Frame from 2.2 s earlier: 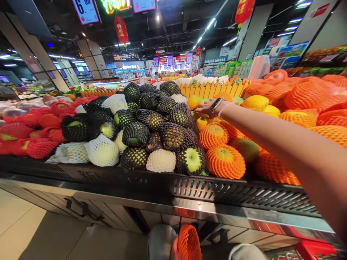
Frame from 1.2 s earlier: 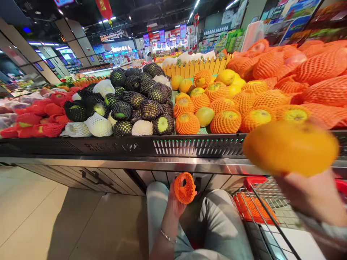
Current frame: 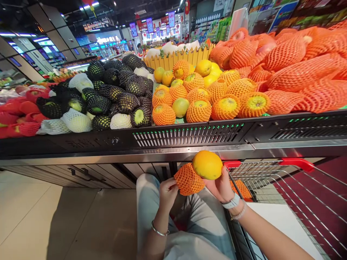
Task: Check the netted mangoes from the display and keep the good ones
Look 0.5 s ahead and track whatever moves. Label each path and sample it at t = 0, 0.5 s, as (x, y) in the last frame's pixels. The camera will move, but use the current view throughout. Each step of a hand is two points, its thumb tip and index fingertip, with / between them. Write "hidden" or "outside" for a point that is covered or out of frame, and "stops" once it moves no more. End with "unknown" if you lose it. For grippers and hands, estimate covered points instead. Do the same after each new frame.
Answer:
left hand: (179, 184)/(181, 190) (188, 195)/(192, 187)

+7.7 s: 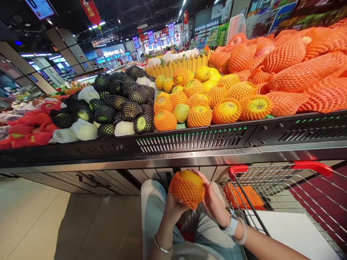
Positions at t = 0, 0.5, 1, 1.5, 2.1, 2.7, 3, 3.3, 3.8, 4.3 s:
yellow mango: (188, 187) (200, 184) (195, 186) (189, 189) (184, 192) (184, 194) (185, 192) (185, 190) (185, 195) (184, 186)
orange foam net sleeve: (187, 191) (200, 183) (195, 186) (189, 189) (184, 192) (184, 194) (186, 192) (185, 190) (185, 195) (185, 186)
left hand: (188, 191)/(187, 179) (179, 196)/(183, 188) (198, 196)/(199, 180) (182, 190)/(182, 175) (173, 190)/(176, 175) (180, 196)/(178, 178) (189, 199)/(186, 179) (178, 207)/(188, 186) (180, 192)/(184, 177) (176, 199)/(172, 181)
right hand: (205, 180)/(194, 170) (206, 172)/(197, 171) (199, 175)/(191, 174) (194, 181)/(185, 185) (196, 190)/(187, 182) (194, 195)/(183, 182) (194, 191)/(185, 181) (193, 190)/(185, 182) (193, 193)/(182, 181) (194, 191)/(187, 176)

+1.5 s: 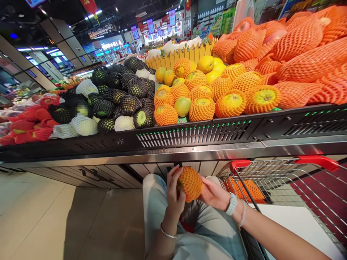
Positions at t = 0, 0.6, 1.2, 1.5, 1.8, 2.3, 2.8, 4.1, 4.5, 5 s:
yellow mango: (189, 183) (184, 187) (184, 188) (185, 186) (185, 184) (185, 189) (185, 180) (194, 178) (184, 164) (186, 173)
orange foam net sleeve: (190, 183) (184, 187) (184, 188) (186, 186) (186, 184) (185, 189) (186, 180) (194, 178) (184, 166) (185, 175)
left hand: (182, 185)/(182, 170) (174, 184)/(176, 170) (180, 191)/(178, 173) (189, 194)/(187, 174) (178, 201)/(188, 181) (180, 187)/(184, 172) (176, 193)/(173, 176) (190, 180)/(184, 163) (171, 161)/(185, 156) (171, 162)/(186, 159)
right hand: (195, 175)/(185, 179) (196, 185)/(187, 177) (194, 189)/(183, 176) (194, 185)/(185, 175) (193, 184)/(186, 177) (193, 188)/(182, 175) (195, 185)/(187, 171) (203, 173)/(194, 165) (199, 181)/(198, 169) (203, 188)/(198, 188)

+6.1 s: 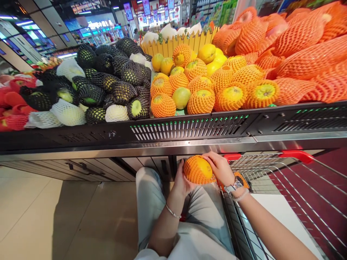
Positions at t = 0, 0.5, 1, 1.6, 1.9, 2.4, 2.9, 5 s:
yellow mango: (198, 170) (186, 168) (199, 172) (205, 175) (202, 169) (187, 136) (162, 56) (156, 68)
orange foam net sleeve: (197, 170) (186, 168) (200, 172) (205, 175) (203, 170) (187, 136) (162, 56) (156, 68)
left hand: (183, 159)/(197, 161) (180, 165)/(179, 157) (201, 177)/(193, 154) (209, 176)/(222, 168) (213, 179)/(204, 152) (193, 149)/(184, 120) (164, 67)/(159, 46) (177, 170)/(182, 170)
right hand: (204, 157)/(200, 159) (214, 151)/(197, 149) (200, 158)/(191, 161) (203, 162)/(195, 169) (200, 160)/(194, 159) (213, 156)/(207, 143) (200, 162)/(192, 156) (240, 153)/(235, 145)

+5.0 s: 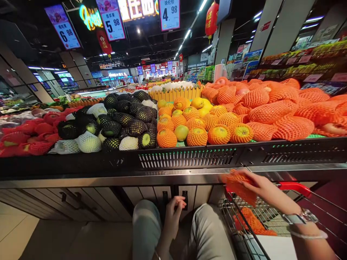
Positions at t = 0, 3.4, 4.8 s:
left hand: (182, 200)/(186, 200) (185, 100)/(181, 96) (211, 103)/(206, 94)

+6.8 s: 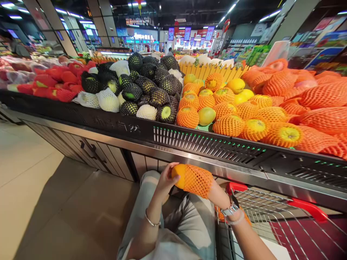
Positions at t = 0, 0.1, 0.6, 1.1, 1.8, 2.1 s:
yellow mango: (182, 176) (183, 176) (189, 179) (191, 184) (193, 186) (190, 180)
left hand: (180, 176)/(179, 165) (183, 175)/(182, 165) (181, 172)/(183, 166) (185, 172)/(193, 172) (189, 174)/(196, 175) (184, 171)/(194, 173)
right hand: (192, 185)/(184, 174) (191, 186)/(183, 175) (198, 181)/(193, 175) (188, 186)/(186, 171) (193, 178)/(193, 168) (189, 180)/(189, 169)

